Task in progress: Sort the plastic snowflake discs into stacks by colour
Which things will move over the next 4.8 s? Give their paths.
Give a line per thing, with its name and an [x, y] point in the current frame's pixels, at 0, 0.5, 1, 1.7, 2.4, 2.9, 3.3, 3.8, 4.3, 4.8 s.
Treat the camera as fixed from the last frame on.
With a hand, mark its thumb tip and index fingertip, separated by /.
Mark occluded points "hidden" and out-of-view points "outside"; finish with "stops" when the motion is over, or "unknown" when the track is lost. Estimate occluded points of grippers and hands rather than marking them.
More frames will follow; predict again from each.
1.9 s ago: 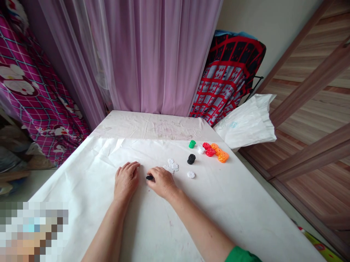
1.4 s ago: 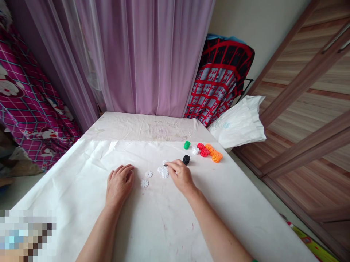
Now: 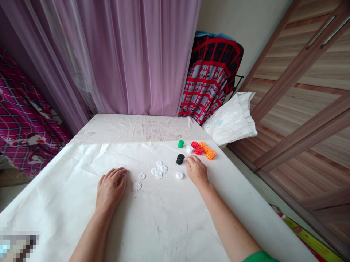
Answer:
stack of white discs: [179, 175] [179, 174] [154, 182] stops
white snowflake disc: [164, 169] [164, 169] [164, 169] [164, 169] [160, 177] [153, 180] hidden hidden hidden hidden
right hand: [190, 163]/[183, 160] [182, 179]/[179, 170] [156, 187]/[153, 180] [166, 171]/[163, 167] [159, 178]/[158, 173] [152, 185]/[151, 178] [161, 178]/[160, 170] [159, 177]/[160, 172] [152, 185]/[153, 179] [159, 179]/[160, 174]

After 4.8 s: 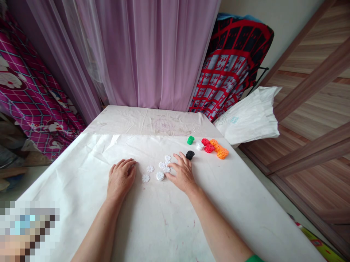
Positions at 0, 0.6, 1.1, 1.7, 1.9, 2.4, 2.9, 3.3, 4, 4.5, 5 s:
white snowflake disc: hidden hidden hidden [167, 163] [167, 163] [167, 163] [167, 163] [167, 163] [168, 164] [168, 165] [160, 173]
white snowflake disc: hidden hidden hidden [173, 165] [172, 166] [174, 165] [161, 173] hidden hidden hidden hidden
right hand: [167, 173]/[168, 168] [166, 173]/[167, 168] [164, 173]/[165, 168] [174, 169]/[175, 165] [174, 169]/[174, 165] [171, 167]/[171, 163] [161, 177]/[161, 172] [172, 165]/[171, 163] [169, 167]/[169, 163] [170, 164]/[168, 164] [161, 173]/[160, 173]

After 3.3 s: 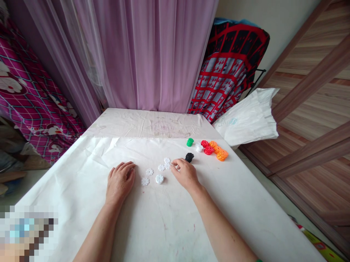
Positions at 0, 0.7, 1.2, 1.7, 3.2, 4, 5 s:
white snowflake disc: [167, 161] [167, 161] [167, 161] [167, 161] [165, 172] hidden hidden
white snowflake disc: [167, 166] [167, 167] [167, 168] [160, 176] hidden hidden hidden
right hand: [171, 167]/[170, 166] [168, 169]/[169, 165] [169, 166]/[168, 166] [160, 176]/[160, 176] [162, 180]/[157, 169] [160, 171]/[156, 165] [160, 172]/[154, 166]

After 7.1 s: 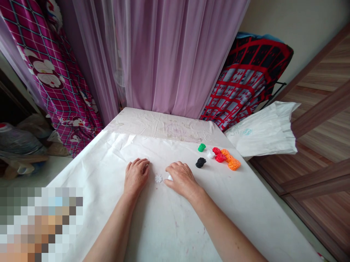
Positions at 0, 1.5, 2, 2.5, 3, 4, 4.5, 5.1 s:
stack of white discs: [170, 178] [172, 178] [172, 178] [173, 178] [171, 179] [213, 162] stops
right hand: [165, 180]/[166, 175] [174, 182]/[170, 175] [174, 180]/[171, 171] [175, 181]/[167, 177] [174, 183]/[167, 179] [213, 167]/[209, 163] [226, 176]/[222, 176] [247, 151]/[235, 150]

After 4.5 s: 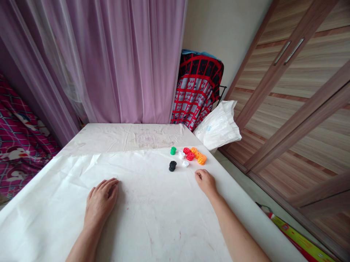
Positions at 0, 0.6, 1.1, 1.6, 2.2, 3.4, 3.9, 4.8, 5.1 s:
stack of white discs: [185, 164] [185, 164] [185, 164] [169, 185] [163, 203] [165, 203] hidden hidden hidden
stack of black discs: [172, 166] [172, 166] [172, 166] [164, 173] hidden hidden hidden hidden hidden
stack of green discs: [173, 151] [173, 151] [173, 151] [158, 160] hidden hidden hidden hidden hidden
pile of red discs: [189, 154] [189, 154] [189, 154] [158, 167] hidden hidden hidden hidden hidden
pile of orange discs: [199, 156] [199, 156] [195, 157] [167, 176] hidden hidden hidden hidden hidden
heap of mixed-colour discs: hidden hidden hidden hidden [148, 179] [141, 190] [141, 197] [138, 201] [136, 203]
left hand: [115, 185]/[118, 182] [114, 189]/[114, 183] [148, 154]/[147, 152] [154, 161]/[155, 159] [163, 209]/[159, 183] [140, 234]/[132, 203] [156, 229]/[158, 200] [147, 221]/[144, 191] [145, 258]/[140, 208]
right hand: [197, 173]/[195, 174] [210, 146]/[203, 147] [188, 138]/[181, 143] [160, 155]/[156, 157] [175, 155]/[175, 151] [160, 211]/[159, 186] [141, 175]/[135, 165] [132, 174]/[128, 170] [129, 169]/[133, 163]

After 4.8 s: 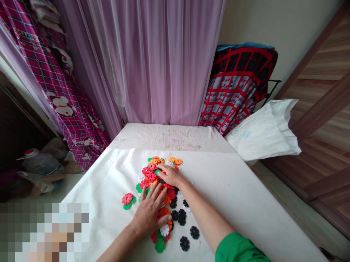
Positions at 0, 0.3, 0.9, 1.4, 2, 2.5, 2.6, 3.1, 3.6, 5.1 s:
heap of mixed-colour discs: [161, 196] [160, 197] [161, 189] [160, 188] [161, 179] [160, 182] [160, 183] [161, 188] stops
left hand: [169, 217]/[167, 189] [165, 248]/[163, 203] [147, 190]/[143, 175] [159, 215]/[153, 191] [170, 210]/[164, 191] [166, 192]/[164, 177] [168, 196]/[167, 181] [148, 197]/[149, 188] stops
right hand: [158, 171]/[155, 167] [156, 166]/[160, 161] [167, 224]/[169, 198] [188, 188]/[182, 186] [168, 201]/[169, 187] [169, 184]/[165, 174] [170, 182]/[165, 178] [178, 211]/[175, 204] [189, 200]/[190, 193] [178, 189]/[174, 182]

